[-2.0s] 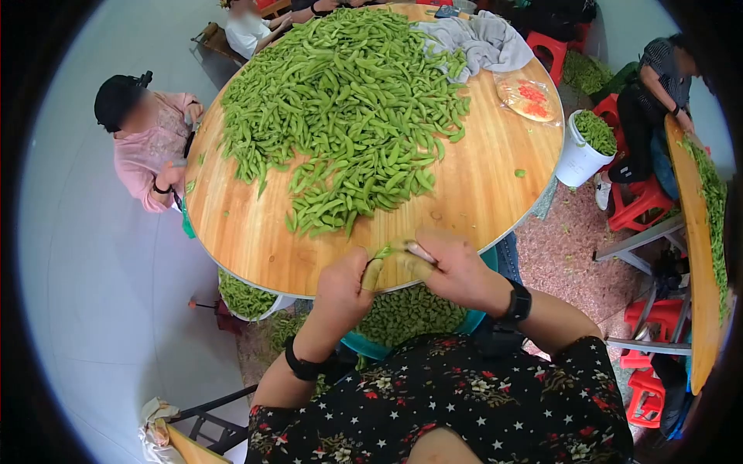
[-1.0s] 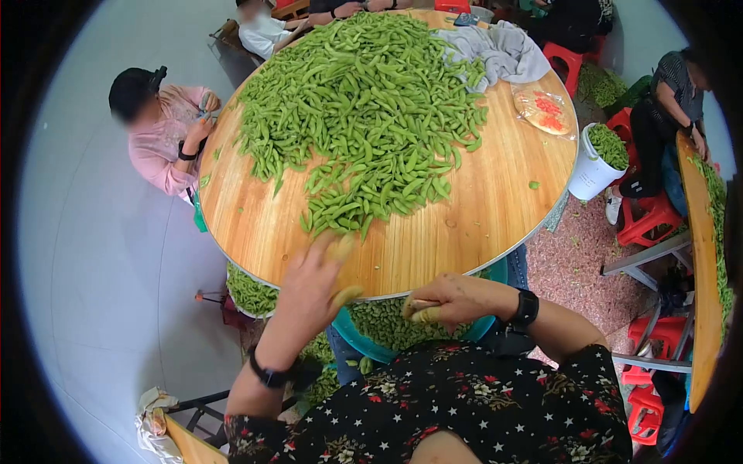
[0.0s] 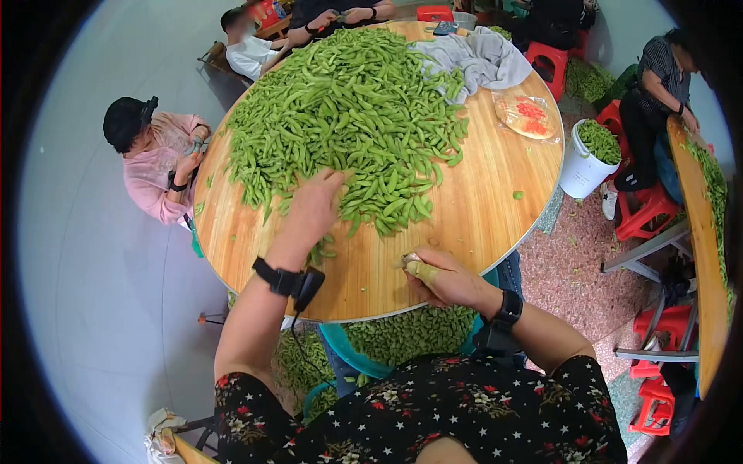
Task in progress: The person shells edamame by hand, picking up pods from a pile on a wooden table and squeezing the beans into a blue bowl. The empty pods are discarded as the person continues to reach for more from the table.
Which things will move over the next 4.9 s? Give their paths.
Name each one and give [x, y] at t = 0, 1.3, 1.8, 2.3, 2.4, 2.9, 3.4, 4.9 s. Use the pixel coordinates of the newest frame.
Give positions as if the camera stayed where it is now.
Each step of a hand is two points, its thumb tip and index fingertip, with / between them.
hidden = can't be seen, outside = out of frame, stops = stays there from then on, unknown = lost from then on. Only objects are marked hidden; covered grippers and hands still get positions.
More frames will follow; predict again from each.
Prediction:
small shelling knife: [410, 260] [403, 292] [400, 280] [404, 319] [405, 326] [409, 269] [402, 263] [393, 279]
green edamame pod: hidden [382, 272] [388, 287] [321, 336] hidden hidden hidden hidden
green edamame pod: hidden hidden hidden hidden hidden [366, 230] [386, 256] [392, 288]
left hand: [335, 191]/[346, 176] [377, 290]/[377, 278] [377, 300]/[382, 289] [323, 334]/[322, 326] [311, 293]/[307, 285] [361, 240]/[356, 234] [375, 273]/[383, 249] [386, 305]/[387, 292]
right hand: [410, 263]/[409, 275] [392, 278]/[384, 284] [388, 298]/[397, 277] [418, 335]/[413, 332] [413, 334]/[410, 329] [405, 279]/[404, 287] [396, 268]/[385, 264] [400, 293]/[398, 279]

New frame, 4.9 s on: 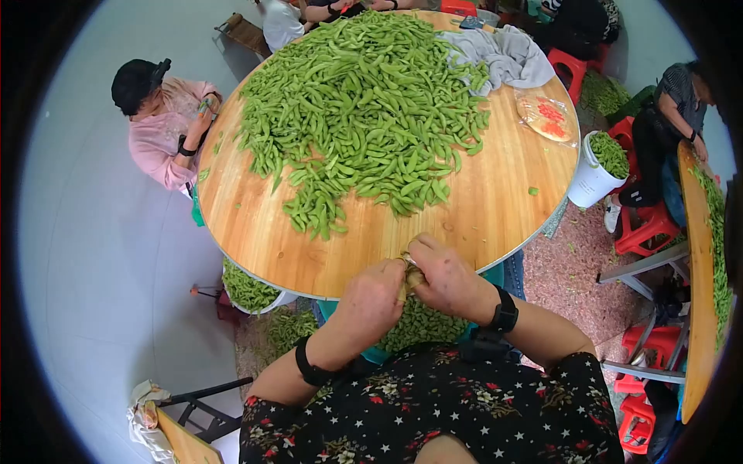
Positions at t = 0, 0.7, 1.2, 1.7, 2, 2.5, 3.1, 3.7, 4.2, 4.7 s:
small shelling knife: [409, 259] [420, 259] [413, 245] [407, 249] [420, 280] [418, 273] [412, 254] [427, 240] [408, 260] [417, 239]
green edamame pod: hidden hidden [387, 227] [392, 239] [399, 267] [401, 253] [396, 249] [398, 254] [395, 247] [401, 239]
left hand: [398, 286]/[401, 272] [325, 207]/[321, 203] [377, 250]/[382, 228] [370, 268]/[387, 231] [385, 272]/[401, 255] [396, 271]/[387, 267] [383, 255]/[387, 246] [386, 261]/[390, 252] [384, 255]/[390, 247] [383, 254]/[385, 241]
right hand: [414, 274]/[414, 260] [417, 268]/[409, 264] [405, 246]/[400, 253] [401, 253]/[392, 252] [413, 265]/[396, 266] [412, 262]/[412, 270] [409, 264]/[411, 263] [417, 250]/[420, 239] [400, 269]/[400, 259] [397, 249]/[400, 256]

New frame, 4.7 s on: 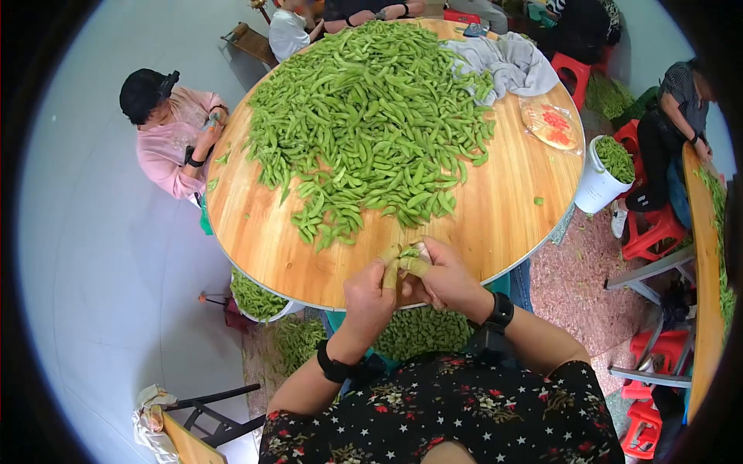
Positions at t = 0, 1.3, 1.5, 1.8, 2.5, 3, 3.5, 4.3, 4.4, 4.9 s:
small shelling knife: [423, 252] [421, 272] [432, 260] [421, 236] [421, 255] [427, 263] [443, 291] [429, 264] [426, 265] [435, 268]
green edamame pod: hidden hidden hidden [391, 213] [397, 235] [412, 249] [417, 264] [415, 270] [417, 271] [407, 268]
left hand: [389, 266]/[392, 254] [362, 125]/[363, 113] [371, 177]/[375, 159] [380, 227]/[391, 205] [398, 244]/[402, 229] [397, 267]/[409, 245] [414, 275]/[411, 254] [404, 291]/[409, 274] [405, 297]/[405, 292] [395, 282]/[400, 267]
right hand: [403, 261]/[406, 268] [415, 277]/[411, 273] [426, 266]/[425, 270] [418, 242]/[410, 239] [419, 258]/[412, 251] [424, 268]/[414, 265] [429, 270]/[416, 270] [417, 281]/[429, 266] [416, 282]/[430, 268] [430, 285]/[429, 275]

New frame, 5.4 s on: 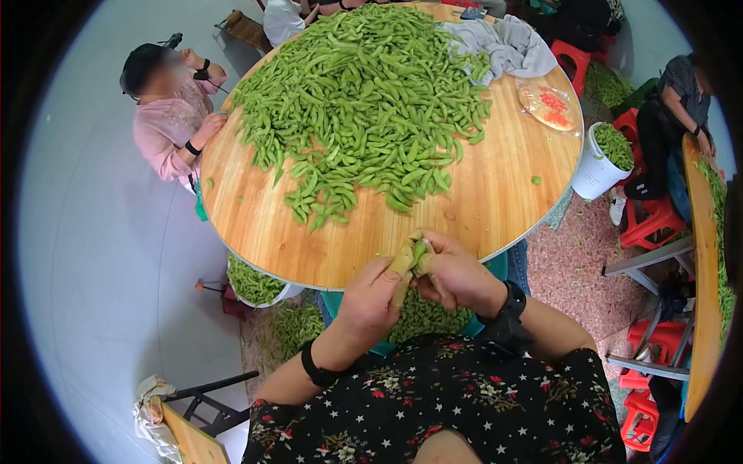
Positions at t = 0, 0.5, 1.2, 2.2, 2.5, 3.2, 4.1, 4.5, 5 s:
small shelling knife: [432, 276] [427, 229] [429, 229] [432, 269] [435, 275] [428, 248] [403, 294] [402, 246] [411, 245]
green edamame pod: hidden hidden [407, 229] [411, 247] [408, 243] [401, 248] hidden hidden hidden
green edamame pod: hidden hidden hidden hidden hidden hidden hidden [370, 226] [393, 236]
left hand: [410, 279]/[411, 262] [377, 221]/[384, 206] [409, 243]/[408, 229] [401, 259]/[409, 224] [401, 256]/[405, 231] [387, 260]/[394, 245] [308, 194]/[304, 187] [358, 224]/[358, 206] [381, 248]/[388, 226]
right hand: [415, 257]/[410, 254] [416, 234]/[407, 234] [422, 235]/[421, 244] [420, 259]/[411, 261] [417, 248]/[405, 250] [413, 260]/[423, 249] [407, 304]/[405, 299] [399, 251]/[389, 257] [406, 250]/[397, 248]

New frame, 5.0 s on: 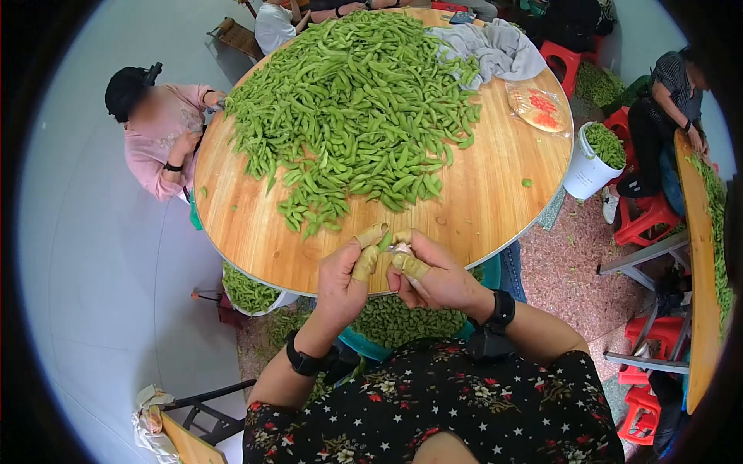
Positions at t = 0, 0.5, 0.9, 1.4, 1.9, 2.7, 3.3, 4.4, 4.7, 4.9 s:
small shelling knife: [402, 251] [416, 278] [410, 274] [410, 257] [422, 258] [416, 256] [397, 296] [395, 253] [406, 259] [404, 264]
green edamame pod: [384, 242] [388, 253] [389, 251] [393, 261] [399, 259] [397, 264] hidden hidden hidden hidden
green edamame pod: hidden hidden hidden hidden hidden hidden hidden [374, 248] [377, 259] [381, 262]
left hand: [373, 255]/[379, 232] [379, 263]/[387, 245] [382, 263]/[384, 253] [383, 271]/[385, 261] [383, 263]/[384, 253] [390, 282]/[384, 284] [286, 299]/[281, 280] [363, 257]/[366, 241] [363, 269]/[368, 255] [367, 275]/[368, 262]
right hand: [397, 256]/[388, 254] [401, 257]/[388, 257] [398, 259]/[395, 268] [399, 266]/[408, 254] [404, 278]/[413, 275] [397, 264]/[395, 267] [388, 311]/[391, 312] [390, 257]/[390, 265] [399, 267]/[405, 266] [402, 277]/[406, 266]

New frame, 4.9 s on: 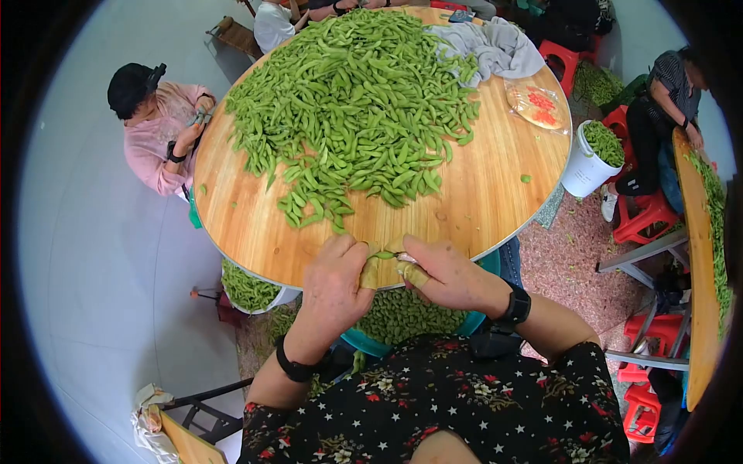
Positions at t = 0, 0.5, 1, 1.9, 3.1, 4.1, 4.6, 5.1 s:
small shelling knife: [405, 258] [411, 269] [415, 244] [416, 269] [409, 277] [418, 216] stops
green edamame pod: [382, 255] [397, 279] [402, 257] [398, 265] [355, 272] hidden hidden hidden
left hand: [368, 269]/[368, 255] [379, 289]/[377, 282] [387, 275]/[388, 264] [389, 274]/[380, 269] [347, 282]/[347, 271] [329, 180]/[329, 169] [345, 153]/[348, 139] [370, 169]/[370, 157]
right hand: [403, 270]/[407, 259] [415, 280]/[418, 286] [402, 259]/[403, 263] [419, 282]/[419, 270] [405, 289]/[409, 283] [416, 225]/[408, 229] [413, 228]/[414, 238] [412, 223]/[404, 219]

